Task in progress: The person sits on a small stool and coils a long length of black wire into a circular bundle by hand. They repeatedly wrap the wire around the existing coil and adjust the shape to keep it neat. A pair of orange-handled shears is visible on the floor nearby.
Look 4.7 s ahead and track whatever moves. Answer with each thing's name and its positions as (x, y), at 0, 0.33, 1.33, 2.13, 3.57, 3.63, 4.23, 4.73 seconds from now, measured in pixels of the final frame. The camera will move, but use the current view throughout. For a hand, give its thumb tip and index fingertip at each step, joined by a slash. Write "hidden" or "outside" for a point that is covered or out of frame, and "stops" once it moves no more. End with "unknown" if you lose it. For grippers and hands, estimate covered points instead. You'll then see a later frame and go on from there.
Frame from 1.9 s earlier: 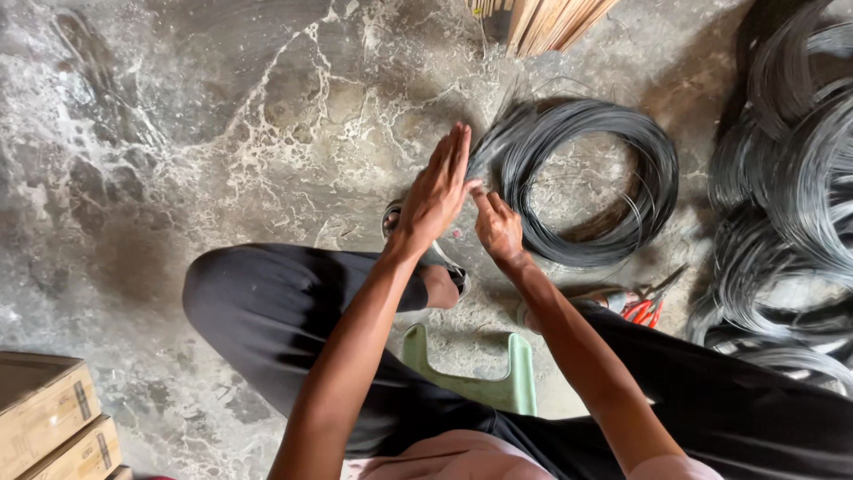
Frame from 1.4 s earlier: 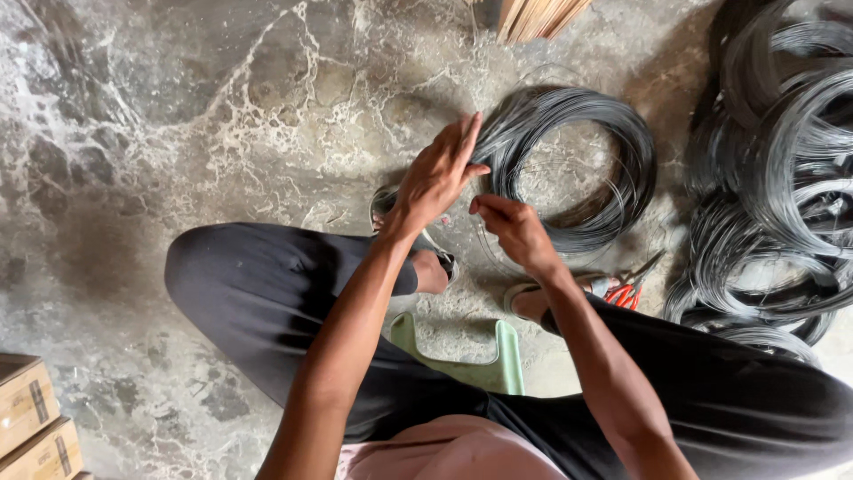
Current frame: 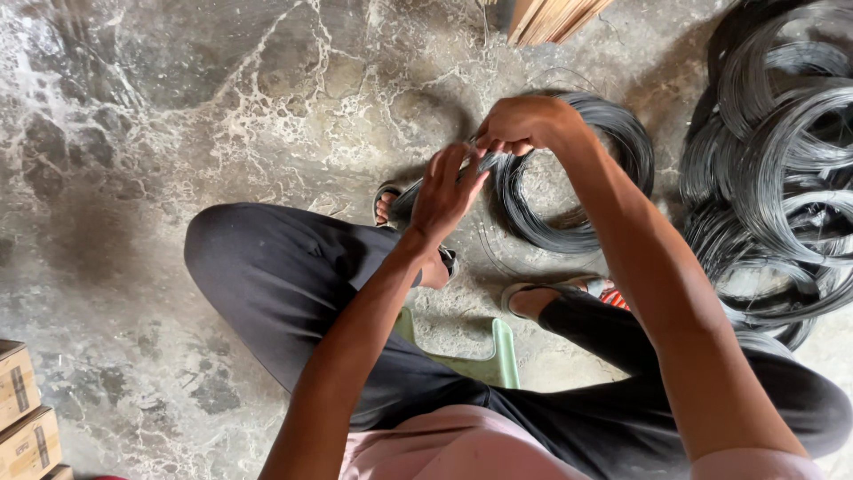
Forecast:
black wire coil: (467, 163) (467, 165) (471, 163) (479, 149) (470, 149) (471, 147) (482, 150) (479, 141)
left hand: (486, 175)/(479, 158) (491, 185)/(499, 169) (493, 188)/(506, 174) (478, 160)/(492, 141) (461, 159)/(489, 131) (463, 157)/(491, 129) (474, 169)/(482, 135) (471, 155)/(475, 123)
right hand: (485, 142)/(480, 154) (493, 152)/(492, 157) (486, 152)/(488, 140) (467, 176)/(477, 154) (477, 191)/(469, 186) (481, 189)/(474, 186) (484, 180)/(485, 192) (485, 152)/(484, 144)

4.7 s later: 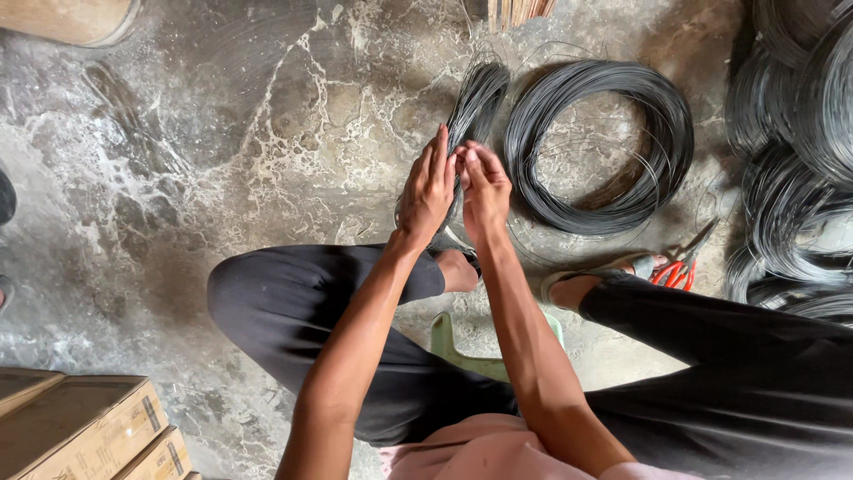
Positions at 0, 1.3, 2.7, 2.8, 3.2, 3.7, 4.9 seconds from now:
black wire coil: (460, 144) (474, 146) (475, 152) (474, 155) (479, 159) (495, 147) (575, 133)
left hand: (453, 160)/(446, 129) (469, 167)/(468, 137) (474, 177)/(475, 148) (478, 179)/(475, 149) (483, 183)/(477, 152) (478, 190)/(487, 153) (517, 139)/(521, 95)
right hand: (471, 152)/(469, 144) (494, 142)/(488, 136) (460, 185)/(448, 195) (469, 190)/(453, 189) (471, 187)/(466, 184) (498, 170)/(489, 170) (538, 114)/(531, 121)

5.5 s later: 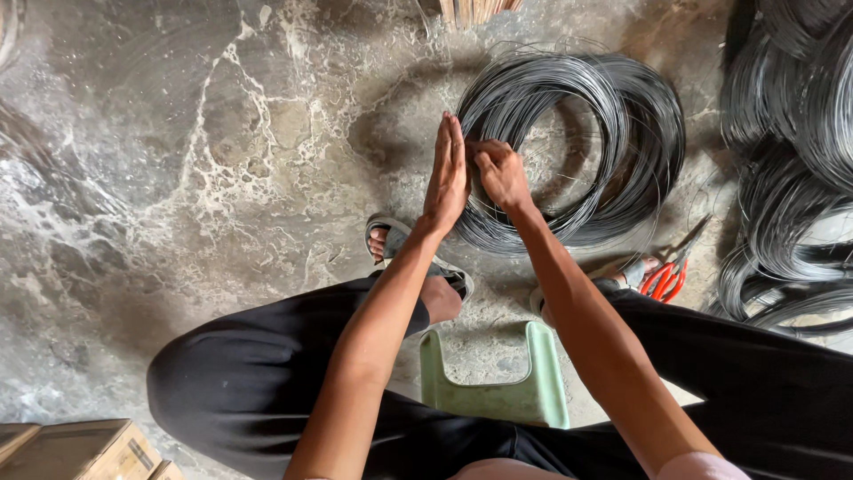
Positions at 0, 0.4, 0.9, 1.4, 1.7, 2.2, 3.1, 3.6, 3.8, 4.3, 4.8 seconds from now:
left hand: (457, 167)/(456, 121) (477, 199)/(462, 133) (449, 195)/(465, 174) (450, 210)/(467, 200) (467, 207)/(476, 203) (471, 212)/(485, 205) stops
right hand: (475, 155)/(463, 150) (469, 177)/(469, 164) (465, 181)/(471, 168) (467, 168)/(470, 162) (472, 152)/(477, 160) (480, 150)/(488, 154) (487, 167)/(476, 169) (483, 182)/(480, 176) (479, 177)/(480, 168) (474, 154)/(484, 149) (495, 169)/(479, 156)

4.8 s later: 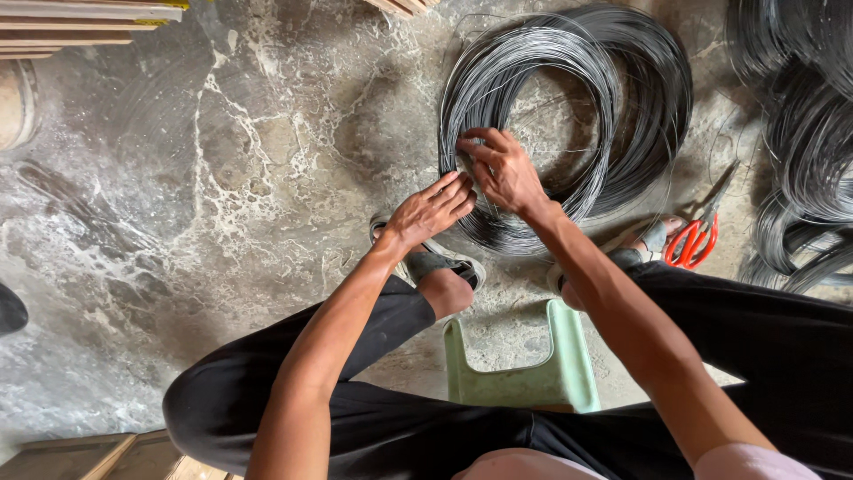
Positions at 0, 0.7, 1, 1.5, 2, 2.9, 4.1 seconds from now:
black wire coil: (529, 137) (527, 140) (529, 130) (590, 136) outside outside outside
left hand: (464, 203)/(476, 192) (463, 206)/(473, 195) (464, 203)/(475, 194) (464, 196)/(472, 175) (668, 166)/(656, 151) outside outside
right hand: (475, 157)/(456, 147) (456, 162)/(456, 163) (439, 152)/(462, 158) (542, 131)/(569, 150) outside outside outside

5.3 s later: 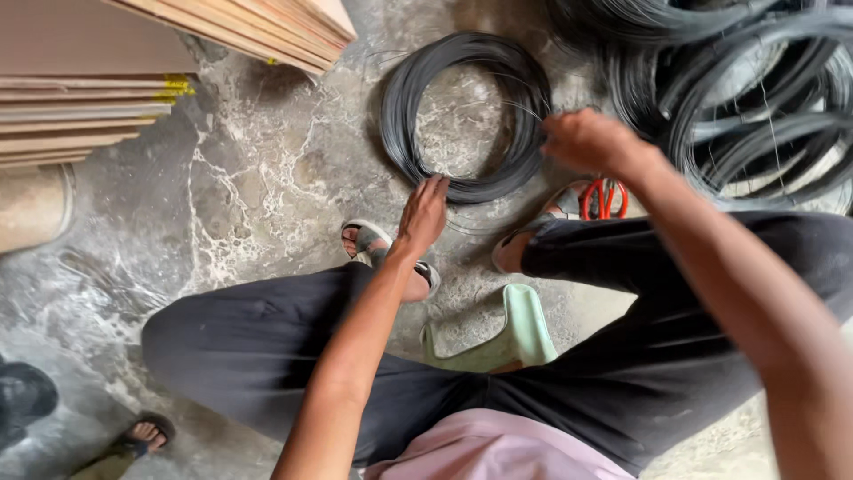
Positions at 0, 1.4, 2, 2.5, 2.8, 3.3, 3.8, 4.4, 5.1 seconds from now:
short thin wire pieces: hidden hidden (473, 116) (407, 178) (384, 182) (406, 170) (477, 150) (438, 155) (363, 231)
left hand: (443, 198)/(448, 181) (409, 129)/(412, 129) (391, 127)/(363, 108) (397, 151)/(419, 155) (372, 159)/(392, 168) (405, 148)/(420, 154) (474, 128)/(480, 135) (441, 146)/(445, 141) (359, 204)/(382, 199)
right hand: (556, 134)/(563, 126) (525, 94)/(537, 100) (481, 112)/(469, 108) (406, 193)/(396, 173) (502, 137)/(564, 112) (527, 144)/(545, 141) (545, 137)/(551, 138) (518, 150)/(522, 154) (361, 258)/(365, 252)

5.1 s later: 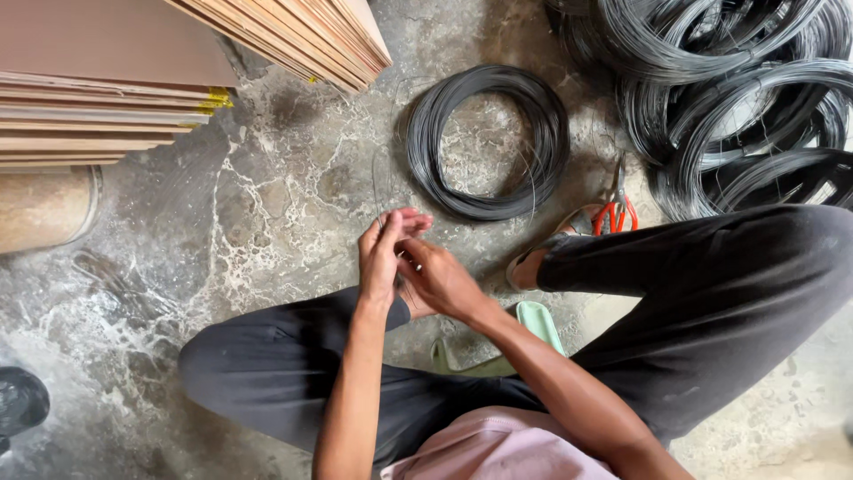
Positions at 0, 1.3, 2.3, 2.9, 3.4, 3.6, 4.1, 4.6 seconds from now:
short thin wire pieces: (397, 237) (486, 177) (421, 215) (410, 208) (478, 179) (478, 180) (430, 193) (424, 193)
left hand: (395, 211)/(415, 208) (495, 168)/(492, 168) (422, 198)/(424, 199) (409, 194)/(410, 191) (485, 168)/(485, 166) (484, 171)/(483, 168) (434, 180)/(433, 176) (430, 181)/(434, 175)
right hand: (394, 263)/(397, 258) (524, 168)/(531, 177) (429, 219)/(426, 203) (516, 175)/(558, 145) (542, 175)/(568, 166) (554, 175)/(573, 167) (510, 157)/(524, 152) (448, 217)/(446, 204)

